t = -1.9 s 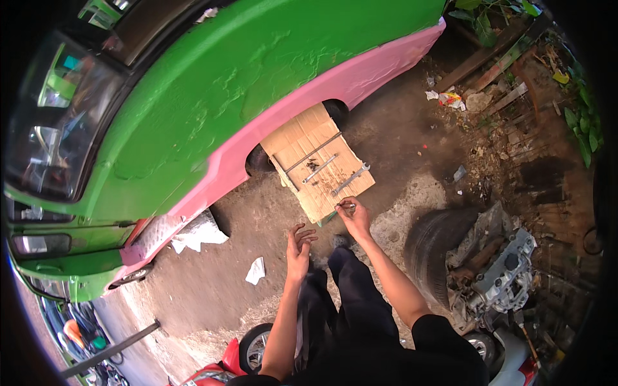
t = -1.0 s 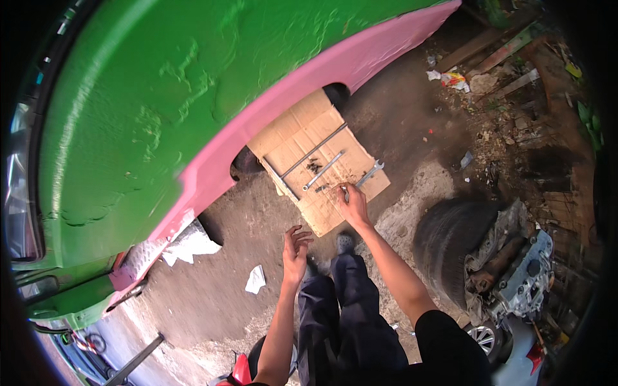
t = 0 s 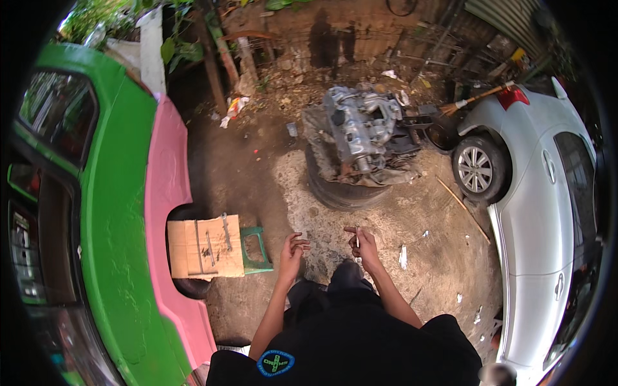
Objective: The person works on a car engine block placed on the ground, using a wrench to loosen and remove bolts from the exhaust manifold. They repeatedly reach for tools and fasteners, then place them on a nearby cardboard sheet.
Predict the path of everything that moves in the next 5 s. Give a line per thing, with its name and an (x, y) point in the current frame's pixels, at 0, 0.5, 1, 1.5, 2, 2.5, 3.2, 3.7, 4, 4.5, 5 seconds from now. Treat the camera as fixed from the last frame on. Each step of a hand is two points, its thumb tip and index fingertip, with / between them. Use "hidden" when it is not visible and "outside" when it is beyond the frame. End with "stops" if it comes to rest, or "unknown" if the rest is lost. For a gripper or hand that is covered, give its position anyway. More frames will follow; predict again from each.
small silver wrench: (357, 239) (400, 218) (402, 192) (385, 179) (375, 175) (375, 173) hidden hidden hidden (385, 169) (389, 170)
left hand: (301, 246)/(300, 233) (353, 223)/(349, 213) (371, 210)/(366, 199) (371, 180)/(365, 171) (373, 182)/(364, 174) (374, 178)/(365, 170) (373, 168)/(370, 160) (370, 171)/(370, 164) (369, 172)/(369, 164) (375, 172)/(373, 164) (378, 174)/(380, 174)
right hand: (358, 228)/(345, 231) (399, 215)/(390, 216) (401, 190)/(392, 191) (383, 177)/(377, 179) (376, 173)/(368, 176) (376, 171)/(367, 174) (376, 160)/(379, 175) (378, 159)/(384, 177) (379, 159)/(384, 177) (387, 171)/(387, 177) (391, 172)/(387, 177)

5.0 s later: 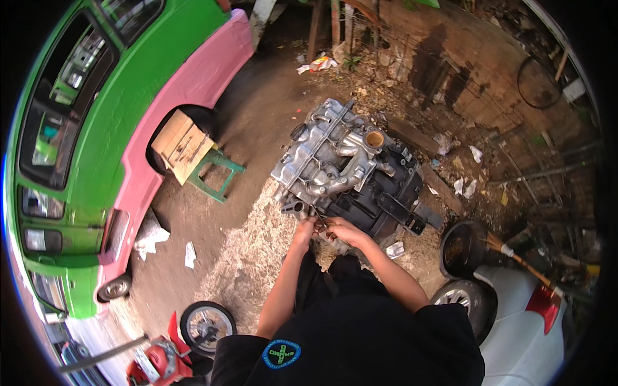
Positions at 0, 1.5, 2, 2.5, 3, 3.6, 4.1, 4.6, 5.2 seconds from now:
left hand: (315, 217)/(320, 219) (280, 202)/(316, 212) (289, 199)/(319, 217) (290, 200)/(321, 220) (291, 201)/(319, 221) (291, 202)/(320, 220) (292, 202)/(311, 210) (297, 205)/(295, 202) (302, 220)/(311, 214)
right hand: (325, 229)/(319, 228) (359, 228)/(354, 224) (359, 229)/(355, 224) (359, 227)/(357, 222) (361, 228)/(358, 222) (336, 226)/(327, 230) (320, 215)/(313, 215) (320, 214)/(308, 210) (321, 219)/(314, 222)

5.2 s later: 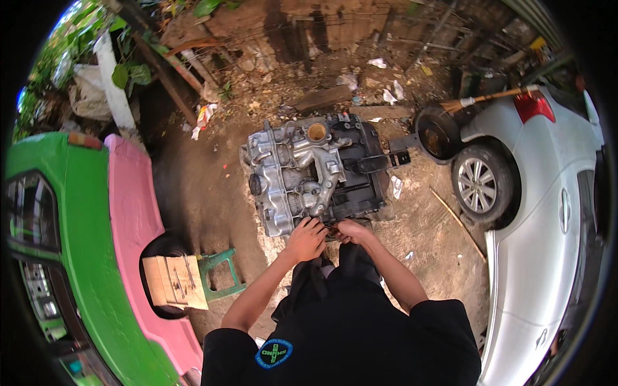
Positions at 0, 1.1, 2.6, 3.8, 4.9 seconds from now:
left hand: (324, 242)/(324, 232) (319, 244)/(319, 243) (313, 237)/(314, 233) stops

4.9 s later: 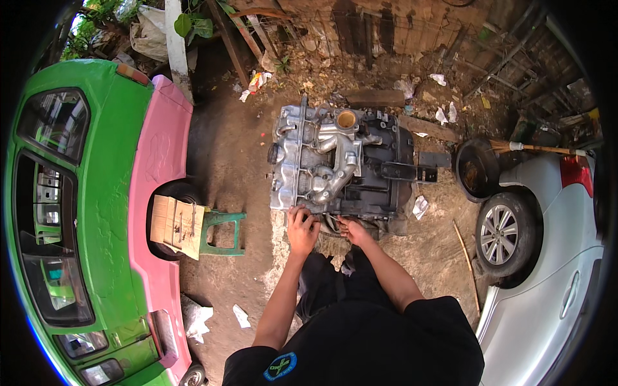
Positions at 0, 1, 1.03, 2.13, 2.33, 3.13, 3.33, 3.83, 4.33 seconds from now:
small silver wrench: (337, 221) (331, 237) (331, 237) (337, 218) (337, 219) (338, 218) (338, 218) (338, 216) (323, 223)
left hand: (315, 221)/(315, 220) (316, 225)/(317, 223) (316, 225)/(317, 223) (309, 231)/(296, 215) (309, 233)/(303, 218) stops
right hand: (338, 213)/(338, 224) (336, 236)/(331, 240) (339, 238)/(334, 243) (342, 217)/(337, 222) (341, 216)/(337, 222) (344, 217)/(340, 222) (342, 216)/(338, 221) (345, 214)/(337, 219) (323, 216)/(319, 219)

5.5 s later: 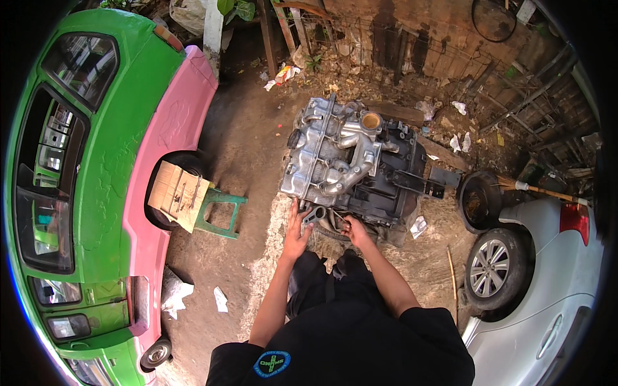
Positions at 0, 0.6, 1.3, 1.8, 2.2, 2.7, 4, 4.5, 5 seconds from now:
small silver wrench: (341, 217) (343, 217) (328, 220) (341, 221) (339, 218) (337, 219) (339, 217) (338, 215) (326, 225)
right hand: (345, 215)/(339, 220) (345, 214)/(342, 218) (327, 211)/(324, 214) (345, 221)/(338, 224) (342, 216)/(339, 222) (339, 215)/(334, 219) (343, 216)/(339, 219) (339, 213)/(336, 218) (328, 218)/(326, 218)

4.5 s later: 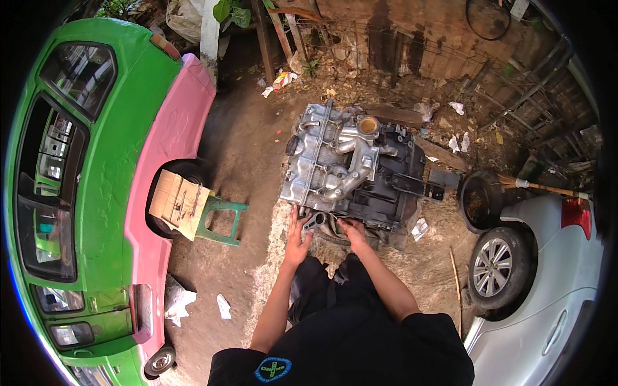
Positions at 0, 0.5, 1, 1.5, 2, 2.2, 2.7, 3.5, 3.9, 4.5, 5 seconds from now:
small silver wrench: (339, 220) (327, 230) (339, 221) (339, 221) (341, 223) (339, 223) (331, 238) (342, 224) (340, 222) (340, 221) (346, 223)
right hand: (339, 218)/(337, 223) (328, 223)/(327, 224) (345, 223)/(343, 225) (345, 222)/(341, 224) (348, 220)/(344, 224) (342, 222)/(339, 224) (333, 234)/(330, 232) (348, 222)/(343, 225) stops

